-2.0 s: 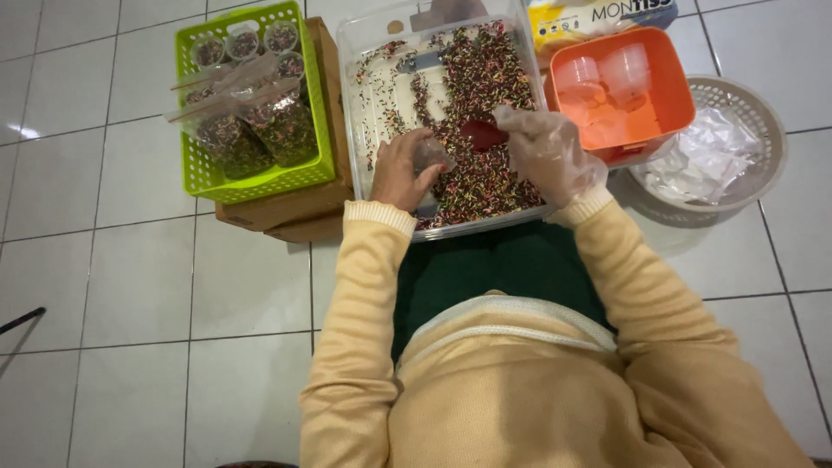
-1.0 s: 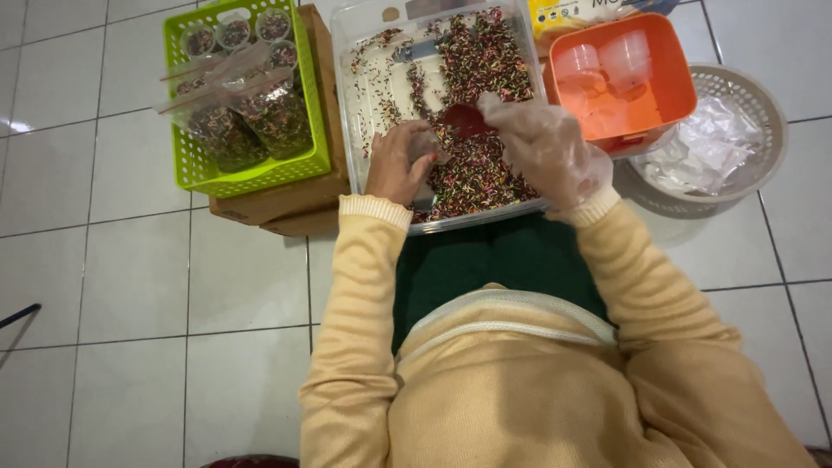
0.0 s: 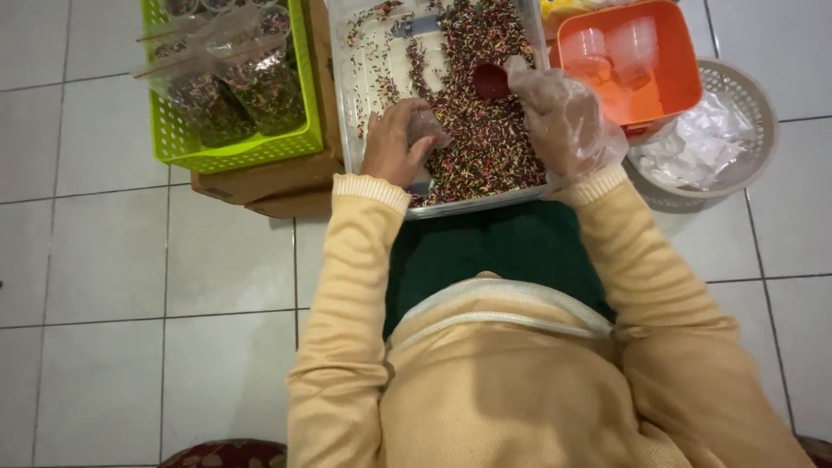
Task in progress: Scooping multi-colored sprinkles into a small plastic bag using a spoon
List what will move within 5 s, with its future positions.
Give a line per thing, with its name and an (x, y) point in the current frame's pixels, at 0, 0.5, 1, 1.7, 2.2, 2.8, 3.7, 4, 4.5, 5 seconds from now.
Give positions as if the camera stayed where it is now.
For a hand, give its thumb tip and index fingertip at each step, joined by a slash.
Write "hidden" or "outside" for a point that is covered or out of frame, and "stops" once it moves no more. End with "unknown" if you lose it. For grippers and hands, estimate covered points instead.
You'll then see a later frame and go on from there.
dark red spoon: (493, 82) (484, 94) (478, 64) (469, 66) (459, 86) (493, 103) (477, 99) (477, 90) (461, 100) (485, 92)
left hand: (433, 142)/(427, 108) (434, 143)/(425, 107) (435, 142)/(424, 106) (433, 141)/(422, 108) (432, 140)/(419, 105) (428, 140)/(424, 109) (431, 138)/(423, 106) (433, 137)/(424, 107) (428, 133)/(421, 106) (404, 115)/(407, 111)
right hand: (519, 78)/(519, 80) (518, 89)/(500, 89) (512, 70)/(506, 71) (506, 73)/(495, 62) (489, 92)/(476, 84) (524, 93)/(505, 100) (511, 98)/(496, 97) (507, 87)/(502, 94) (496, 96)/(488, 99) (522, 95)/(513, 95)

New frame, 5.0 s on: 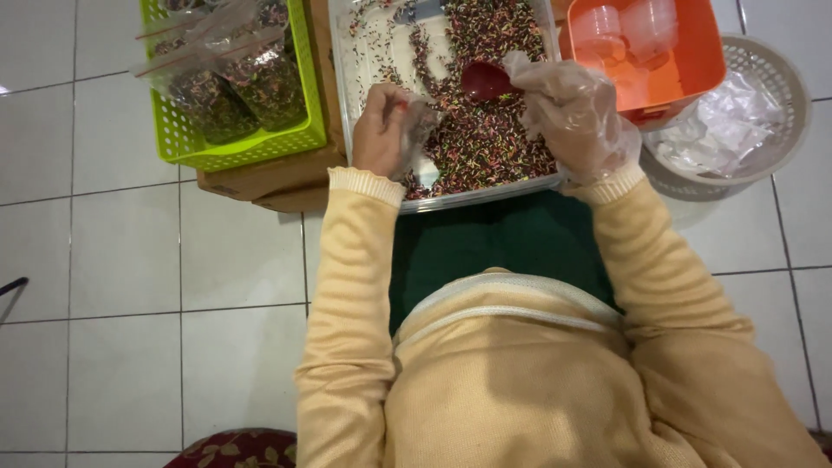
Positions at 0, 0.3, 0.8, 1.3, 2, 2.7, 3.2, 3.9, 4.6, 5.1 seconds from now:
dark red spoon: (487, 81) (489, 87) (508, 74) (504, 87) (487, 96) (482, 98) (478, 76) (461, 90) (489, 90) (485, 92)
small clear plastic bag: (415, 126) (413, 128) (447, 120) stops
left hand: (406, 107)/(409, 102) (391, 100)/(391, 97) (456, 135)/(449, 99) (452, 158)/(437, 80) (445, 153)/(422, 77) (449, 153)/(421, 79) (448, 152)/(423, 80) (449, 155)/(423, 80) (449, 154)/(422, 81) (445, 159)/(422, 92)
right hand: (527, 82)/(518, 83) (528, 88)/(520, 89) (538, 74)/(535, 79) (541, 89)/(522, 86) (532, 85)/(512, 90) (515, 92)/(503, 93) (520, 78)/(507, 80) (512, 90)/(499, 85) (533, 85)/(511, 83) (517, 89)/(500, 83)

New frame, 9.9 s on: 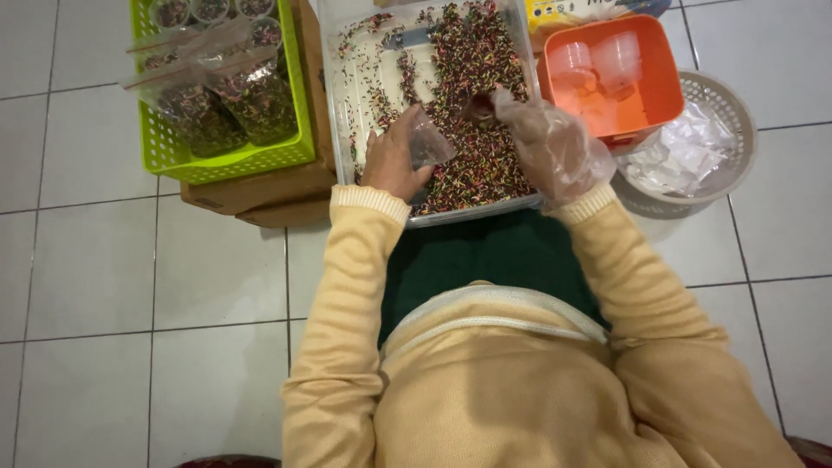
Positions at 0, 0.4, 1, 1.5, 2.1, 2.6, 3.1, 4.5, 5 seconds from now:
dark red spoon: (484, 107) (480, 119) (472, 107) (460, 116) (472, 118) (475, 119) (470, 110) (473, 116) (457, 117)
left hand: (432, 174)/(416, 106) (430, 171)/(417, 106) (430, 168)/(416, 106) (429, 171)/(417, 107) (430, 173)/(417, 109) (430, 172)/(417, 109) (431, 170)/(417, 107) (438, 176)/(438, 120) (437, 169)/(429, 129)
right hand: (506, 107)/(499, 96) (508, 110)/(489, 120) (505, 109)/(494, 108) (499, 111)/(482, 110) (500, 113)/(485, 107) (506, 111)/(492, 115) (498, 115)/(486, 106) (499, 111)/(498, 111) (518, 122)/(486, 120)

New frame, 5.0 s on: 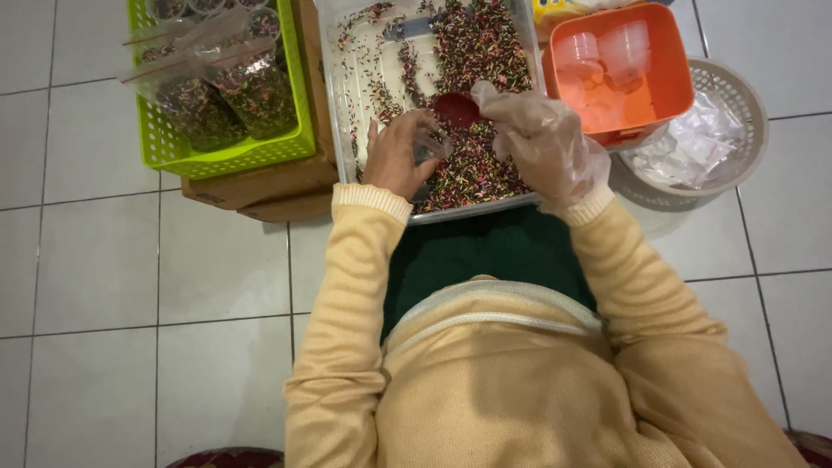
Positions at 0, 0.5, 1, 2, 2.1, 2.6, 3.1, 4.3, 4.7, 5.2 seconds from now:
dark red spoon: (459, 110) (467, 120) (461, 99) (453, 115) (451, 112) (453, 116) (446, 102) (460, 114) (445, 95) (464, 110)
right hand: (522, 115)/(488, 113) (496, 115)/(477, 107) (497, 103)/(484, 102) (487, 108)/(472, 108) (490, 107)/(475, 104) (487, 117)/(474, 114) (486, 112)/(474, 106) (498, 107)/(483, 104) (486, 102)/(474, 101) (495, 101)/(485, 99)

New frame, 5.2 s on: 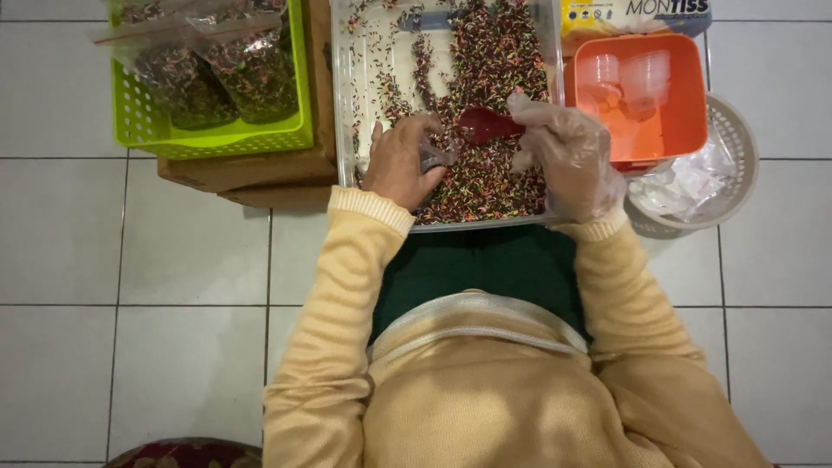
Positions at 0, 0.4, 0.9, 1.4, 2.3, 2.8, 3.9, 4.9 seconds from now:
dark red spoon: (489, 126) (487, 113) (508, 113) (534, 115) (486, 134) (520, 152) (490, 135) (505, 132)
small clear plastic bag: (435, 152) (431, 151) (421, 141) (412, 136) (443, 139) stops
left hand: (442, 173)/(437, 126) (445, 166)/(430, 128) (438, 152)/(408, 117) (426, 138)/(395, 110) (443, 165)/(439, 122) (447, 168)/(445, 116) stops
right hand: (524, 122)/(513, 118) (531, 122)/(518, 118) (536, 128)/(532, 115) (560, 138)/(557, 120) (527, 153)/(507, 138) (547, 150)/(532, 143) (533, 148)/(526, 133) (542, 139)/(527, 132)

